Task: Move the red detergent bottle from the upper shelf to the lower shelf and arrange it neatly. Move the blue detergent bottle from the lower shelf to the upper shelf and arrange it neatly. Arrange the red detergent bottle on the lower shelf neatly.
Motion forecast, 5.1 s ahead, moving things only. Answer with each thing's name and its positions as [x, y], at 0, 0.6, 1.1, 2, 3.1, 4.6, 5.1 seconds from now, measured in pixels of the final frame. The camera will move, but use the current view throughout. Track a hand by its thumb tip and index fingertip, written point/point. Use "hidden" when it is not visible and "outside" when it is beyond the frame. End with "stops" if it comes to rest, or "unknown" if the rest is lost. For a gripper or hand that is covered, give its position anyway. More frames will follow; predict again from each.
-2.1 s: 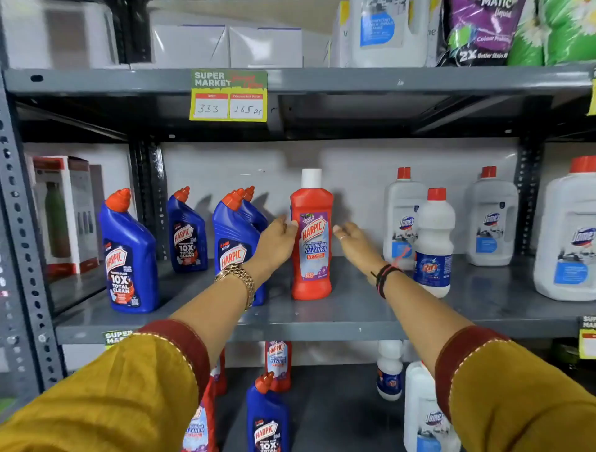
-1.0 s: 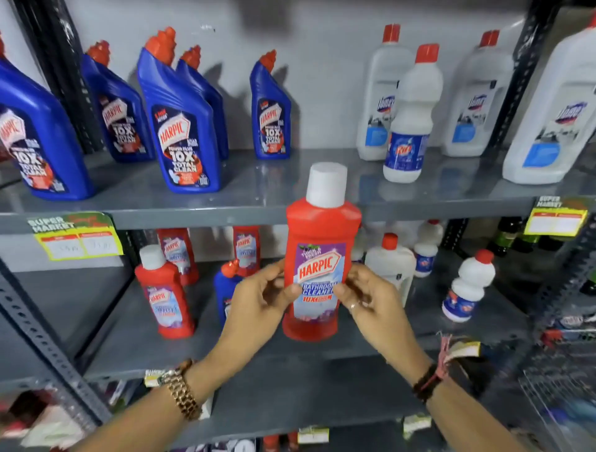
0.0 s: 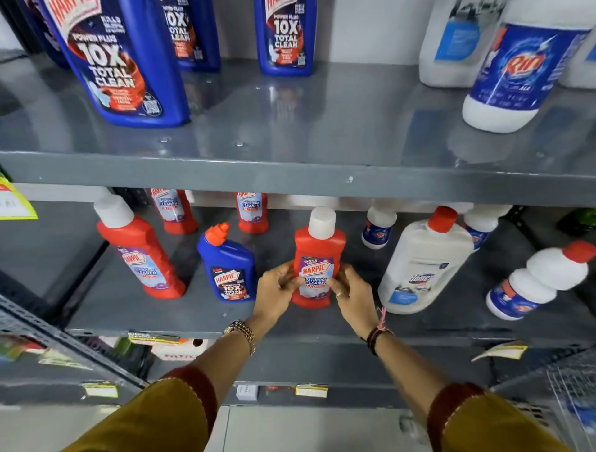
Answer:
red Harpic bottle with white cap: [317, 263] [316, 267] [316, 267] [316, 267] [316, 267] [316, 265] [282, 263]
blue Harpic bottle with orange cap: [228, 267] [228, 267] [234, 290] outside [287, 4] [282, 50] [282, 50]
blue Harpic bottle with orange cap: [116, 51] [116, 51] [116, 51] [116, 51] outside [119, 48] [119, 48]
left hand: [301, 280]/[301, 263] [208, 295]/[201, 275] [233, 304]/[229, 283] outside [116, 91]/[115, 68] [164, 298]/[146, 282] [158, 293]/[154, 273]
right hand: [327, 280]/[330, 271] [264, 311]/[270, 282] [244, 311]/[252, 282] [311, 23]/outside [284, 107]/[297, 68] [306, 306]/[325, 277] [267, 306]/[278, 282]

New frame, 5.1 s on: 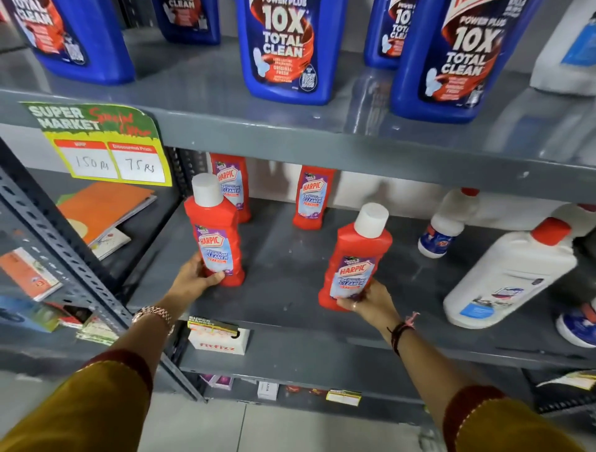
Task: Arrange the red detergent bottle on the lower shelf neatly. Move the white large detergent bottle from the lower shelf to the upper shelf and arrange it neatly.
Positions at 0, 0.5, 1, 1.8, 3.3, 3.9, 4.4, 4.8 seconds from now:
red Harpic bottle with white cap: [355, 261] [313, 247] [311, 246] [343, 256] stops
red Harpic bottle with white cap: [215, 233] [215, 233] [215, 233] [228, 241] stops
large white Domex bottle: [509, 277] [509, 277] [509, 277] [509, 277] outside outside outside outside
left hand: [220, 279]/[215, 258] [223, 277]/[217, 258] [224, 276]/[218, 257] [316, 334]/[324, 328] outside outside outside outside/[594, 147]
right hand: [334, 304]/[343, 281] [299, 289]/[311, 269] [298, 288]/[309, 268] [453, 353]/[456, 341] outside outside outside outside

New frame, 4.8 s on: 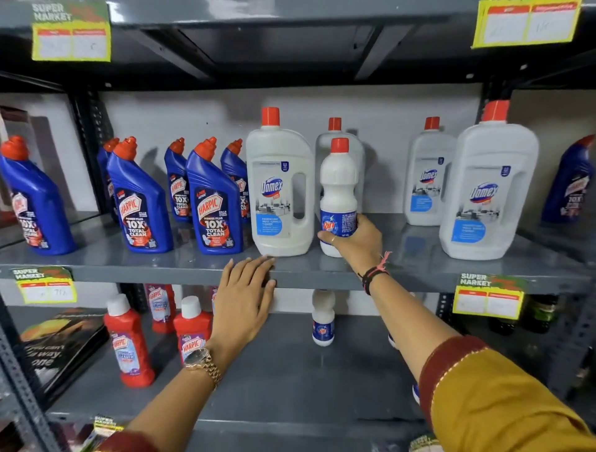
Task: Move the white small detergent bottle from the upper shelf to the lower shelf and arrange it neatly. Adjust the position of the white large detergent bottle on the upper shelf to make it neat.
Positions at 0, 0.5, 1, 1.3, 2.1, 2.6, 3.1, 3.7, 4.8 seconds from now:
large white Domex bottle: [280, 188] [280, 188] [280, 188] [280, 188] [280, 188] [280, 188] [280, 188] [279, 181] [348, 193]
small white Rin bottle: [339, 198] [377, 309] [332, 362] [329, 360] stops
left hand: [272, 279]/[272, 260] [272, 280]/[270, 259] [271, 278]/[271, 260] [271, 277]/[271, 261] [270, 278]/[270, 261] [271, 279]/[271, 262] [272, 278]/[271, 261] [268, 233]/[263, 222] [332, 234]/[322, 226]
right hand: [319, 234]/[340, 222] [342, 359]/[365, 329] [318, 396]/[335, 371] [314, 393]/[330, 367] [325, 331]/[321, 323] [325, 335]/[323, 325] [353, 294]/[348, 286] [299, 221]/[301, 223] [361, 217]/[361, 232]

